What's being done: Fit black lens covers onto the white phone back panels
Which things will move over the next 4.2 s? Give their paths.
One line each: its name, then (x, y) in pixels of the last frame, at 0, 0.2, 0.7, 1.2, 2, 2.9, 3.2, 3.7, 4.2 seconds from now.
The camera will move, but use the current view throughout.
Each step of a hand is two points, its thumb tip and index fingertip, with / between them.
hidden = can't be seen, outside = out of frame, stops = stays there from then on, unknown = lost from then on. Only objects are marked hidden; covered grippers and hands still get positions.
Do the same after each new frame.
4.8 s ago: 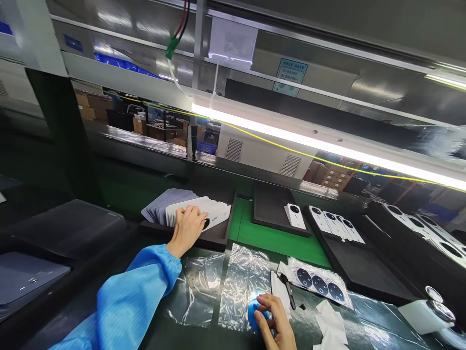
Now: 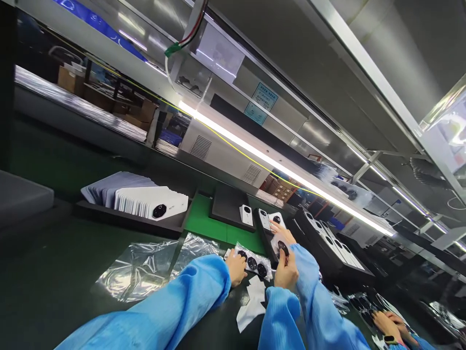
clear sheet of six black lens covers: (280, 249) (250, 268) (170, 295) (166, 295) (175, 282) (179, 275) (204, 259) (194, 259) (192, 261)
left hand: (250, 273)/(251, 263) (240, 250)/(240, 244) (184, 273)/(186, 270) (178, 267)/(179, 270) (190, 246)/(184, 255) (187, 262)/(184, 253) (194, 230)/(189, 235) (212, 232)/(212, 229) (210, 235)/(211, 232)
right hand: (276, 249)/(279, 244) (263, 254)/(257, 255) (181, 277)/(177, 270) (178, 279)/(169, 277) (194, 256)/(193, 261) (203, 256)/(205, 259) (228, 261)/(234, 259) (206, 273)/(209, 273) (217, 235)/(217, 235)

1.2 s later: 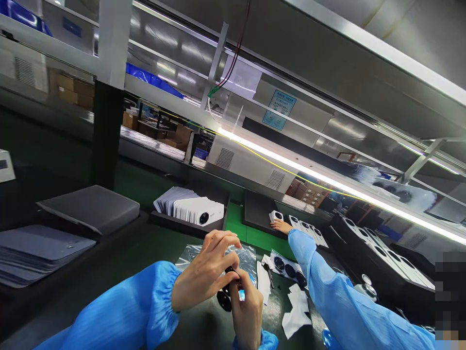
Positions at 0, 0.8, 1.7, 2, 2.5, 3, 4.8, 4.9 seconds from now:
clear sheet of six black lens covers: (228, 287) (233, 276) (233, 272) (248, 262) (237, 262) (234, 265) (231, 270) (232, 268)
left hand: (234, 264)/(235, 267) (241, 247)/(236, 255) (238, 261)/(234, 254) (237, 235)/(232, 240) (249, 237)/(248, 235) (248, 240)/(247, 238) unknown
right hand: (234, 275)/(226, 273) (245, 256)/(243, 261) (250, 257)/(251, 261) (270, 264)/(275, 264) (249, 276)/(252, 276) (253, 241)/(253, 241) stops

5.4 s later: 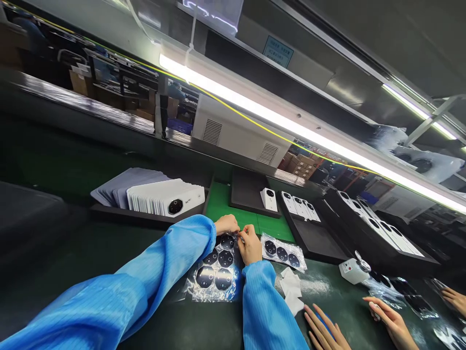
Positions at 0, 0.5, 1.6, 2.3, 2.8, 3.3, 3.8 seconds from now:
clear sheet of six black lens covers: (218, 260) (217, 260) (213, 256) (214, 258) (217, 259) (209, 272) (204, 262)
clear protective film: (218, 262) (219, 264) (213, 261) (210, 268) (206, 328) outside (158, 266)
left hand: (240, 231)/(238, 227) (240, 235)/(241, 229) (211, 253)/(211, 253) (217, 239)/(219, 232) (212, 246)/(214, 239) (202, 245)/(209, 238) (149, 289)/(166, 272)
right hand: (233, 235)/(235, 233) (224, 257)/(219, 262) (216, 238)/(218, 231) (198, 262)/(200, 251) (222, 348)/(218, 336) outside (167, 228)/(171, 225)

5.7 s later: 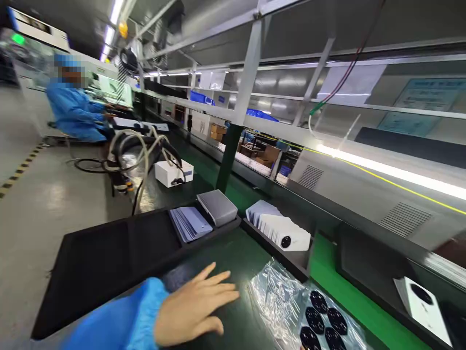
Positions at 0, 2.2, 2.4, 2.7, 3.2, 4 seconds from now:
left hand: (224, 327)/(241, 294) (196, 217)/(199, 221) unknown

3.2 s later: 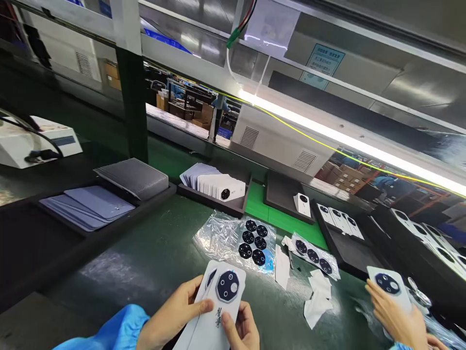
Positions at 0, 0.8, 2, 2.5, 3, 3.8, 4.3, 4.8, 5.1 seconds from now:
white phone back panel: (198, 309) (198, 312) (221, 309) (221, 309) (220, 311) (212, 318) (215, 306) stops
white phone back panel: (207, 311) (208, 302) (243, 315) (243, 314) (243, 313) (246, 320) (256, 331) (249, 319) (243, 317)
white phone back panel: (220, 315) (221, 308) (264, 314) (264, 313) (264, 312) (269, 321) (293, 337) (283, 329) (282, 325)
left hand: (220, 295)/(218, 293) (208, 302)/(215, 272) (230, 276)/(224, 259) (229, 279)/(224, 260) (229, 281)/(225, 263) (218, 284)/(221, 261) outside/(265, 349) (262, 329)/(266, 310) (271, 316)/(274, 291)
right hand: (228, 311)/(226, 308) (231, 295)/(229, 290) (271, 300)/(269, 300) unknown

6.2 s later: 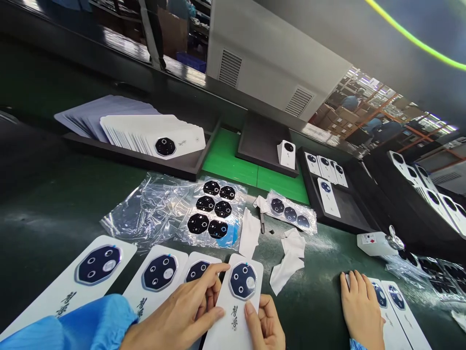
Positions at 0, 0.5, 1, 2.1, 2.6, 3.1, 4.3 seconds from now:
white phone back panel: (234, 310) (234, 310) (237, 313) (235, 324) stops
small black putty piece: (272, 231) (272, 231) (272, 231) (268, 258) outside hidden (245, 295)
left hand: (220, 306)/(233, 271) (219, 306)/(230, 276) (224, 312)/(232, 282) (214, 332)/(225, 324) outside (230, 342)/outside (225, 322)/(236, 321)
right hand: (361, 285)/(358, 276) (347, 285)/(350, 277) (254, 300)/(249, 300) (310, 284)/(302, 276) unknown

